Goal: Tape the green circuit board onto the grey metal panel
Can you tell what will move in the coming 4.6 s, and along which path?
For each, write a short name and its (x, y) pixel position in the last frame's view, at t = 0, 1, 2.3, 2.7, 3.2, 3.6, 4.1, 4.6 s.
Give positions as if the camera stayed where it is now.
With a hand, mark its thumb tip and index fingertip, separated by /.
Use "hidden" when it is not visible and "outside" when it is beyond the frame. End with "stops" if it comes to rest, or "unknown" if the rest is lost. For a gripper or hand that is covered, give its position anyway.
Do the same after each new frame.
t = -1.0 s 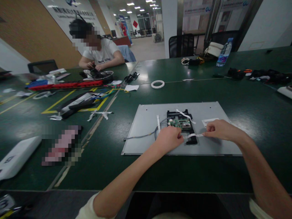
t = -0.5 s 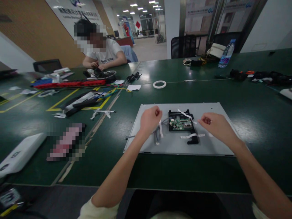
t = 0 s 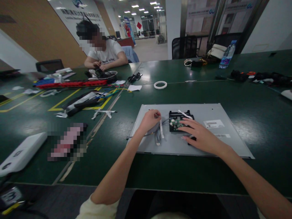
grey metal panel: (186, 130) (186, 130) (186, 130) (186, 130) (186, 130) (186, 130) (184, 129) (193, 125)
green circuit board in black bracket with cables: (182, 123) (182, 123) (182, 123) (182, 123) (182, 123) (182, 123) (182, 123) (187, 119)
white tape strip: (193, 135) (193, 135) (193, 135) (193, 135) (193, 135) (193, 135) (193, 135) (198, 130)
white tape strip: (162, 128) (160, 129) (159, 124) (160, 124) (160, 125) (160, 125) (160, 125) (167, 116)
white tape strip: (186, 115) (186, 115) (186, 115) (186, 115) (186, 115) (186, 115) (186, 115) (193, 112)
left hand: (160, 118)/(161, 117) (157, 116)/(157, 116) (158, 116)/(159, 117) (158, 117)/(160, 116) (159, 117)/(161, 107) (159, 121)/(159, 106) (150, 110)/(149, 102) (151, 110)/(152, 106)
right hand: (186, 138)/(178, 130) (180, 141)/(172, 131) (160, 156)/(158, 136) (160, 157)/(157, 137) (161, 156)/(157, 137) (160, 156)/(157, 137) (160, 156)/(157, 136) (165, 140)/(164, 125)

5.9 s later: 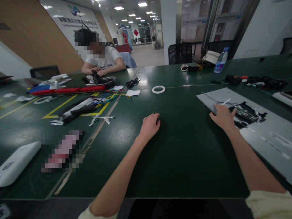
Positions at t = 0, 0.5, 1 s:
grey metal panel: (253, 124) (260, 121) (261, 121)
green circuit board in black bracket with cables: (245, 114) (253, 113) (255, 113)
white tape strip: (250, 129) (256, 127) (258, 127)
white tape strip: (226, 102) (236, 101) (235, 102)
white tape strip: (256, 113) (267, 113) (268, 113)
right hand: (213, 112)/(214, 105) (222, 109)/(225, 103) (227, 110)/(229, 107)

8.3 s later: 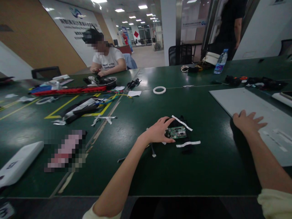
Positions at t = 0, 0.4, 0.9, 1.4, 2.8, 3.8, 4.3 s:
grey metal panel: (259, 120) (252, 120) (236, 121) (222, 126) (197, 137) (196, 136) (191, 135)
green circuit board in black bracket with cables: (176, 131) (176, 132) (176, 131) (175, 131) (176, 129) (186, 129) (188, 128)
white tape strip: (188, 144) (188, 144) (189, 143) (188, 143) (189, 141) (198, 141) (199, 140)
white tape strip: (163, 143) (163, 143) (164, 143) (159, 143) (159, 143) (170, 141) (171, 140)
white tape strip: (182, 123) (182, 124) (182, 122) (182, 122) (182, 119) (192, 120) (194, 120)
left hand: (174, 142)/(175, 118) (174, 142)/(175, 118) (174, 141)/(175, 117) (172, 141)/(174, 117) (173, 140)/(174, 116) (184, 140)/(184, 118) (186, 138)/(186, 118)
right hand: (238, 113)/(244, 112) (229, 116)/(233, 113) (214, 123)/(215, 116) (208, 130)/(206, 121) (201, 153)/(192, 141) (217, 119)/(213, 114) (210, 120)/(206, 114)

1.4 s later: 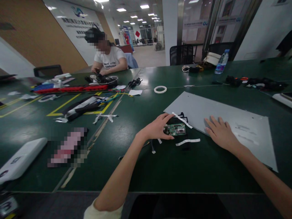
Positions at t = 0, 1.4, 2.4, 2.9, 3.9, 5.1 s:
grey metal panel: (221, 124) (197, 135) (196, 134) (191, 133) (186, 132) (186, 132)
green circuit board in black bracket with cables: (176, 129) (176, 127) (187, 127) (188, 126) (186, 125) (186, 125)
white tape strip: (188, 141) (189, 139) (198, 139) (199, 138) (197, 136) (197, 136)
white tape strip: (160, 141) (160, 140) (173, 139) (176, 138) (176, 131) (176, 131)
white tape strip: (182, 120) (183, 118) (193, 119) (194, 118) (191, 118) (191, 118)
left hand: (173, 139)/(175, 115) (174, 137)/(174, 115) (184, 137)/(184, 117) (186, 136)/(186, 116) (184, 134)/(184, 113) (185, 134)/(185, 114)
right hand: (208, 129)/(206, 120) (201, 151)/(192, 139) (217, 118)/(213, 114) (210, 119)/(206, 113) (206, 119)/(202, 112) (203, 126)/(196, 122)

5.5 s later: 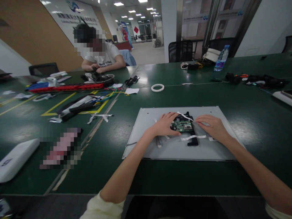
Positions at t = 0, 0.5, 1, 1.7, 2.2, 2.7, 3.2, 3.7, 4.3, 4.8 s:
left hand: (180, 135)/(181, 114) (180, 135)/(179, 113) (180, 135)/(179, 113) (180, 135)/(180, 113) (182, 123)/(183, 111) (180, 115)/(183, 105) (179, 116)/(183, 107) (180, 117)/(185, 109) (197, 127)/(202, 127) (195, 133)/(200, 134)
right hand: (200, 123)/(195, 123) (199, 123)/(195, 122) (198, 126)/(193, 126) (199, 128)/(193, 127) (201, 126)/(195, 128) (201, 125)/(194, 126) (203, 123)/(200, 123) (202, 136)/(200, 135) (203, 133)/(202, 133) (203, 132)/(201, 132)

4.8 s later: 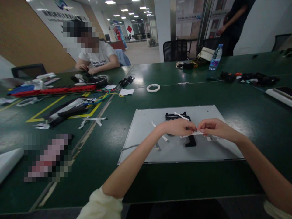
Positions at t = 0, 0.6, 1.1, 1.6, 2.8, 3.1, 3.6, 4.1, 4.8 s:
left hand: (193, 134)/(199, 135) (190, 133)/(190, 136) (190, 135)/(189, 138) (184, 138)/(185, 142) (188, 137)/(186, 137) (188, 137)/(186, 136) (190, 137)/(187, 136) (187, 137)/(185, 139) (189, 136)/(187, 138)
right hand: (202, 133)/(199, 133) (202, 133)/(199, 133) (198, 136)/(198, 137) (198, 137)/(199, 140) stops

